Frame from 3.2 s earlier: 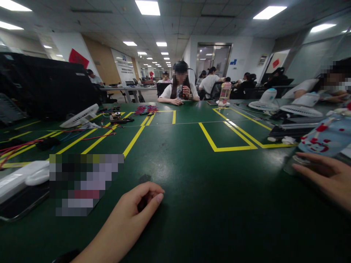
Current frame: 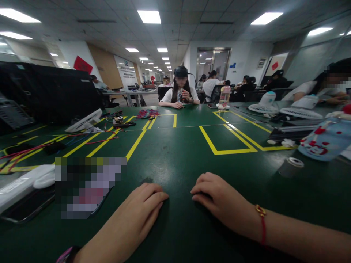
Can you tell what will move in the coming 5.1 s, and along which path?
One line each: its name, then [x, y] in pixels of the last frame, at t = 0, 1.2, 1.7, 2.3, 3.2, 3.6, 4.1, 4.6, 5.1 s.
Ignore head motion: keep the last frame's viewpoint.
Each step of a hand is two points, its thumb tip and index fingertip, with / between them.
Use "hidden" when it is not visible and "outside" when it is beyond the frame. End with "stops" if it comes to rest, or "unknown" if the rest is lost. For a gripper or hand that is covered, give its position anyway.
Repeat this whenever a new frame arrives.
small silver cylindrical motor: [291, 167] [286, 166] [198, 191] [206, 191] [290, 168] [290, 168] [290, 168] [290, 168] [230, 177]
tiny dark metal gear: hidden hidden [197, 189] [199, 197] [193, 199] hidden hidden hidden hidden
left hand: [159, 203]/[173, 199] [160, 202]/[172, 196] [166, 201]/[176, 193] [194, 196]/[199, 195] [162, 191]/[167, 189] [164, 192]/[169, 191] stops
right hand: [197, 196]/[194, 194] [284, 166]/[284, 157] [199, 204]/[191, 174] [209, 205]/[200, 181] [215, 199]/[208, 182] [277, 153]/[277, 152] [297, 158]/[302, 160] [302, 159]/[305, 159] [236, 184]/[232, 167]

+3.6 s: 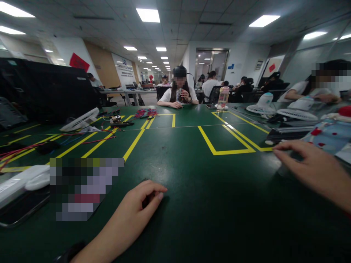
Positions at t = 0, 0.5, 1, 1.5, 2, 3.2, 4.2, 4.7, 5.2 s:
small silver cylindrical motor: [284, 169] [284, 169] [284, 169] [229, 178] [197, 192] [293, 170] stops
tiny dark metal gear: hidden hidden hidden hidden [198, 186] [194, 198] hidden hidden hidden
left hand: [162, 193]/[168, 192] [162, 194]/[167, 194] [161, 194]/[167, 194] [162, 193]/[168, 193] [192, 187]/[197, 184] [155, 190]/[160, 188] stops
right hand: [275, 154]/[275, 152] [295, 158]/[299, 160] [299, 159]/[302, 159] [235, 185]/[231, 168] [200, 208]/[198, 175] [276, 174]/[286, 152] unknown

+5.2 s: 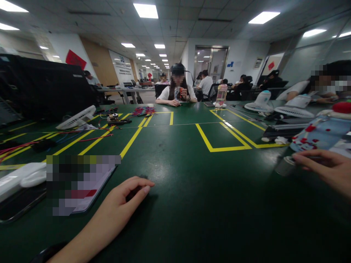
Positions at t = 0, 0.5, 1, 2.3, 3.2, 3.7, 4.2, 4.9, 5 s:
small silver cylindrical motor: [285, 166] [242, 166] [191, 186] [287, 166] [287, 166] [287, 166] [275, 162] [191, 187] [193, 186]
tiny dark metal gear: hidden hidden [192, 182] [187, 193] hidden hidden hidden [193, 179] [188, 172]
left hand: [151, 187]/[154, 186] [151, 186]/[156, 186] [178, 185]/[184, 178] [151, 184]/[155, 186] [150, 183]/[153, 187] [149, 184]/[153, 187] [151, 184]/[155, 187] [189, 180]/[195, 179] [186, 173]/[190, 174]
right hand: [295, 160]/[298, 158] [246, 172]/[243, 156] [194, 202]/[192, 170] [225, 187]/[221, 165] unknown

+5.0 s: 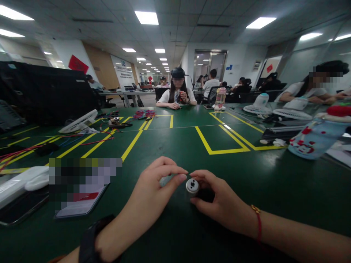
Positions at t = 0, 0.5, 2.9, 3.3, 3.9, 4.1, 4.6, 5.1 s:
small silver cylindrical motor: [192, 188] [209, 180] [278, 168] [265, 163] [185, 188] [190, 187] [220, 173] [283, 170]
tiny dark metal gear: [187, 175] [186, 196] hidden hidden [188, 186] [186, 177] [185, 196] [185, 196]
left hand: [185, 176]/[189, 177] [176, 190]/[181, 181] [151, 187]/[154, 187] [153, 187]/[156, 187] [181, 186]/[186, 179] [185, 179]/[188, 180] [168, 188]/[174, 183] [148, 190]/[151, 191]
right hand: [195, 202]/[190, 178] [210, 187]/[206, 165] unknown

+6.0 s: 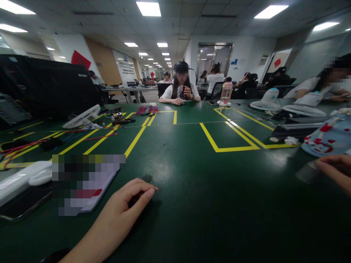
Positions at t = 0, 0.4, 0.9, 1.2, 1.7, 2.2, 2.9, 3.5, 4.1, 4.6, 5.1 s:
small silver cylindrical motor: [308, 172] [308, 172] [308, 172] [275, 178] [200, 190] [206, 190] [294, 166] [309, 171] [309, 171] [309, 171] [263, 179]
tiny dark metal gear: hidden hidden hidden hidden hidden [199, 175] [195, 198] hidden hidden hidden hidden
left hand: [153, 192]/[157, 192] [153, 192]/[157, 194] [153, 192]/[158, 195] [153, 192]/[157, 195] [155, 191]/[159, 195] [197, 178]/[201, 178] [153, 195]/[156, 194] [155, 197]/[156, 199] [156, 199]/[158, 201] stops

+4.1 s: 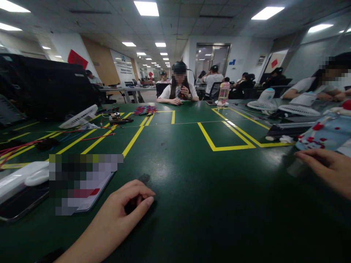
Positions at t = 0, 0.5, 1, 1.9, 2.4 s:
small silver cylindrical motor: [297, 167] [297, 167] [255, 176] [203, 187] [250, 165]
tiny dark metal gear: hidden hidden hidden [193, 176] [193, 195]
left hand: [154, 197]/[156, 200] [152, 196]/[155, 200] [154, 195]/[157, 199] [191, 178]/[196, 181] [171, 190]/[177, 186]

